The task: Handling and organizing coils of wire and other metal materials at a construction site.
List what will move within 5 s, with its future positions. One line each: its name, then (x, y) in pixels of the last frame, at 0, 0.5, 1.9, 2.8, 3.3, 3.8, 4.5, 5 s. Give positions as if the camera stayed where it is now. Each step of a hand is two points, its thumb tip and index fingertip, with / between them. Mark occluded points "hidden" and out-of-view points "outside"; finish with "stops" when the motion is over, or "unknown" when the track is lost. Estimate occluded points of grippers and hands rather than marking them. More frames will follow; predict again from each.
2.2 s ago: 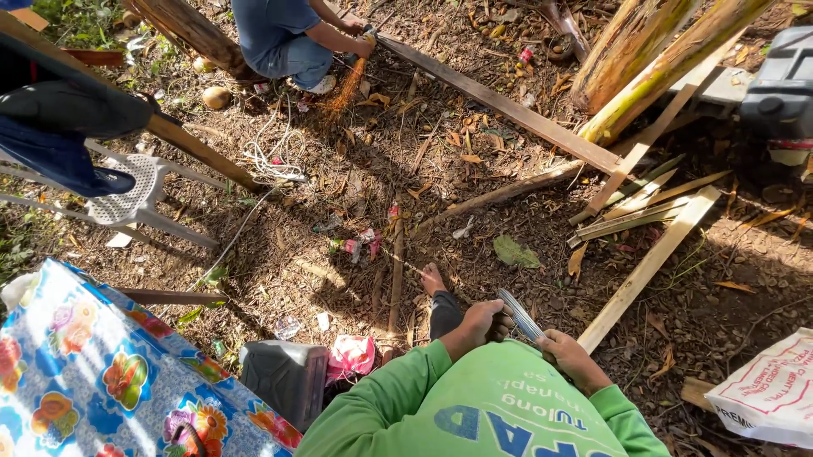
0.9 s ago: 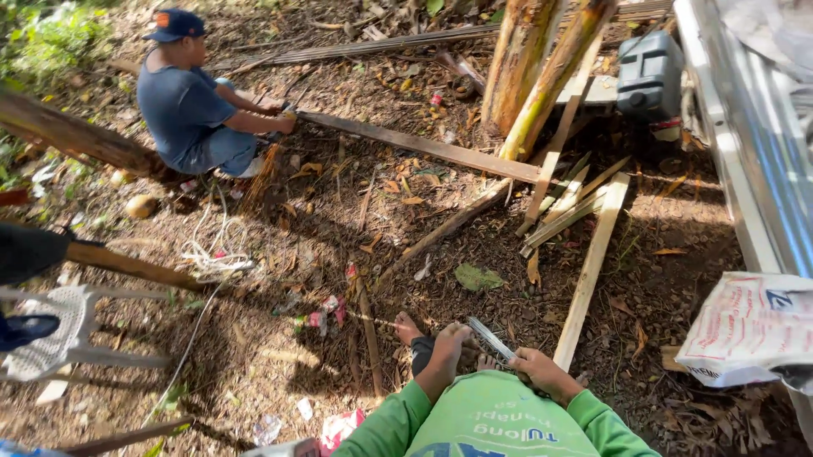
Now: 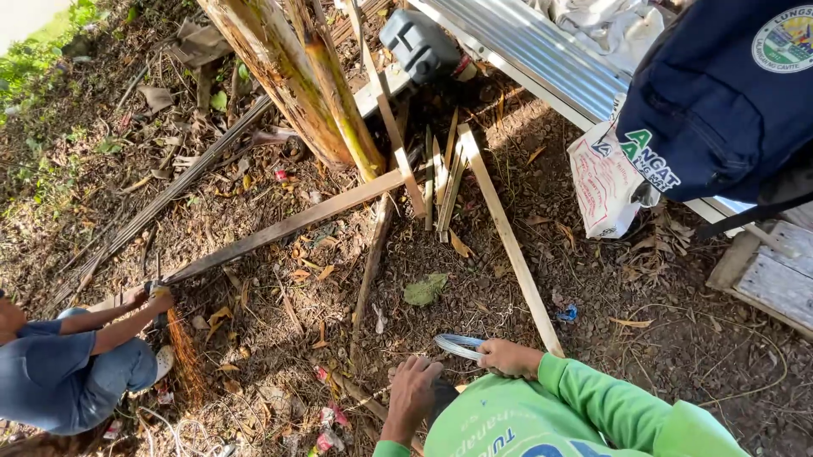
coil of silver wire: (462, 347) (466, 344) (462, 348) (459, 343) (462, 330) (455, 330) (428, 306) (399, 302)
left hand: (430, 371)/(438, 368) (427, 365)/(450, 359) (447, 369)/(442, 385) (425, 356)/(430, 356) (424, 353)/(434, 353) (417, 350)/(430, 351) (396, 318)/(401, 310) (369, 306)/(369, 304)
right hand: (479, 364)/(484, 368) (483, 359)/(485, 362) (478, 366)/(480, 366) (476, 361)/(477, 361) (479, 351)/(477, 352) (474, 352)/(470, 346) (432, 319)/(434, 320) (393, 328)/(401, 328)

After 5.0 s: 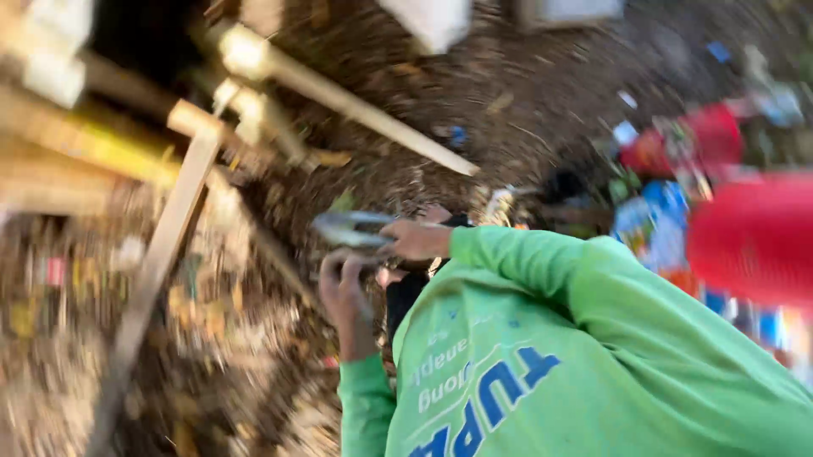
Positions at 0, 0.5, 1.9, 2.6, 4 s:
coil of silver wire: (358, 230) (467, 207) (541, 201) (555, 200) (426, 277)
left hand: (354, 258)/(352, 257) (414, 193)/(414, 197) (504, 147)/(508, 153) (534, 149)/(538, 151) (376, 305)/(385, 306)
right hand: (380, 253)/(382, 247) (434, 211)/(431, 211) (514, 186)/(505, 187) (534, 182)/(521, 185) (427, 300)/(436, 299)

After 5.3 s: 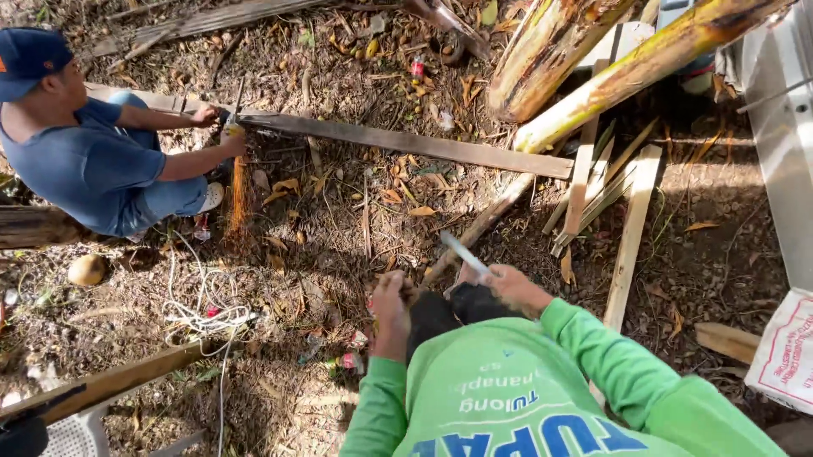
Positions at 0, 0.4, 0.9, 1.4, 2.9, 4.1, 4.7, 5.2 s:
coil of silver wire: (470, 260) (480, 216) (457, 178) (422, 40) outside outside outside outside
left hand: (397, 274)/(403, 274) (472, 248)/(475, 249) (478, 200)/(478, 207) (421, 51)/(423, 57) outside outside outside outside
right hand: (479, 276)/(484, 284) (477, 230)/(477, 237) (467, 190)/(462, 197) (431, 51)/(427, 58) outside outside outside outside

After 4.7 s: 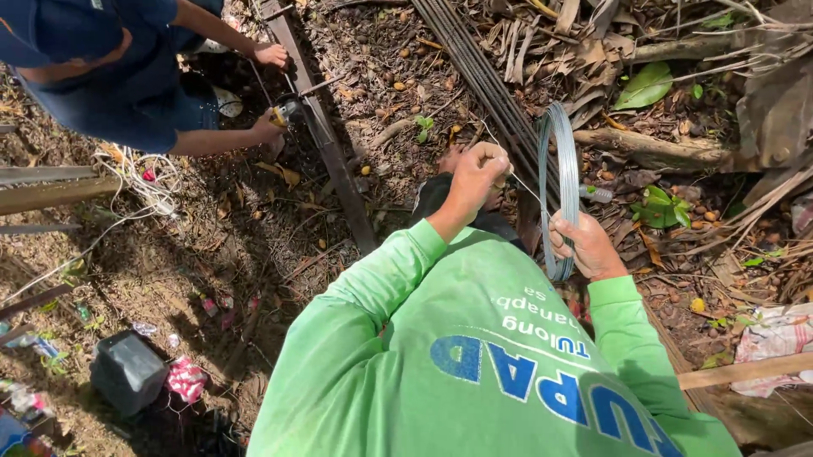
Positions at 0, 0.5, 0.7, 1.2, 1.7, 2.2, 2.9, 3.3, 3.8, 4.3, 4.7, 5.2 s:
coil of silver wire: (559, 193) (548, 205) (555, 204) (572, 199) (567, 221) (589, 163) (604, 133) (661, 88) (619, 66) (613, 54) (608, 43) (611, 56)
left hand: (502, 157)/(503, 157) (501, 169)/(500, 171) (501, 165)/(500, 166) (507, 158)/(515, 137) (461, 144)/(456, 126) (509, 199)/(507, 188) (622, 178)/(618, 164) (619, 139)/(617, 133) (617, 146)/(624, 119) (579, 134)/(587, 114) (578, 108)/(582, 99) (561, 113)/(551, 98)
right hand: (557, 219)/(554, 227) (552, 227)/(549, 234) (555, 221)/(554, 228) (559, 220)/(556, 225) (570, 207)/(561, 216) (617, 139)/(593, 145) (678, 124)/(648, 113) (678, 112)/(674, 102) (646, 89)/(653, 74) (647, 53)/(647, 43) (654, 50)/(652, 46) (627, 68)/(629, 67)

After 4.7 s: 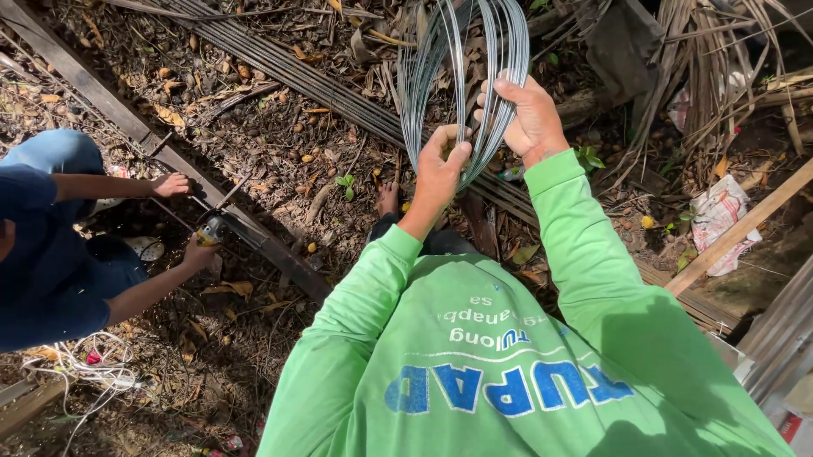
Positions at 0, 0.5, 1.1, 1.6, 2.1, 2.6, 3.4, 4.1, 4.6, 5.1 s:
coil of silver wire: (465, 86) (473, 92) (484, 114) (508, 122) (472, 106) (514, 148) (526, 173) (517, 162) stops
left hand: (468, 144)/(468, 134) (457, 151)/(443, 141) (457, 154)/(447, 150) (482, 168)/(478, 148) (502, 155)/(504, 137) (459, 181)/(458, 170) (460, 201)/(459, 190) (453, 204)/(452, 194) stops
right hand: (502, 78)/(499, 75) (489, 98)/(490, 94) (501, 117)/(502, 116) (508, 114)/(504, 110) (550, 100)/(538, 113) (577, 145)/(562, 157) (593, 182)/(577, 193) (584, 167)/(569, 175) (584, 167)/(568, 173) (586, 177)/(571, 182)

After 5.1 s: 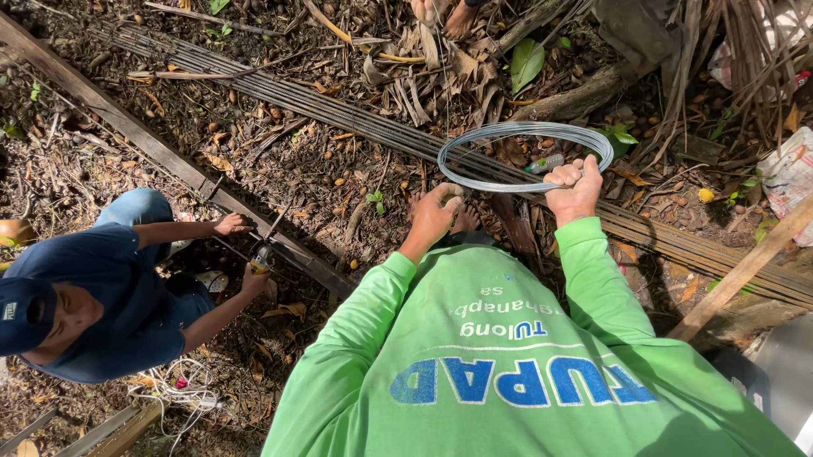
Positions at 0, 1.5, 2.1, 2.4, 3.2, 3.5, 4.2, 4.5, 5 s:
coil of silver wire: (525, 156) (534, 160) (539, 159) (547, 168) (576, 156) (579, 153) (583, 151) (578, 154) (573, 159)
right hand: (597, 155)/(581, 163) (597, 163)/(585, 171) (598, 163)/(586, 172) (606, 168)/(594, 178) (637, 177)/(622, 180) (645, 176)/(626, 178) (651, 170)/(632, 172) (648, 172)/(629, 178) (642, 174)/(622, 175)

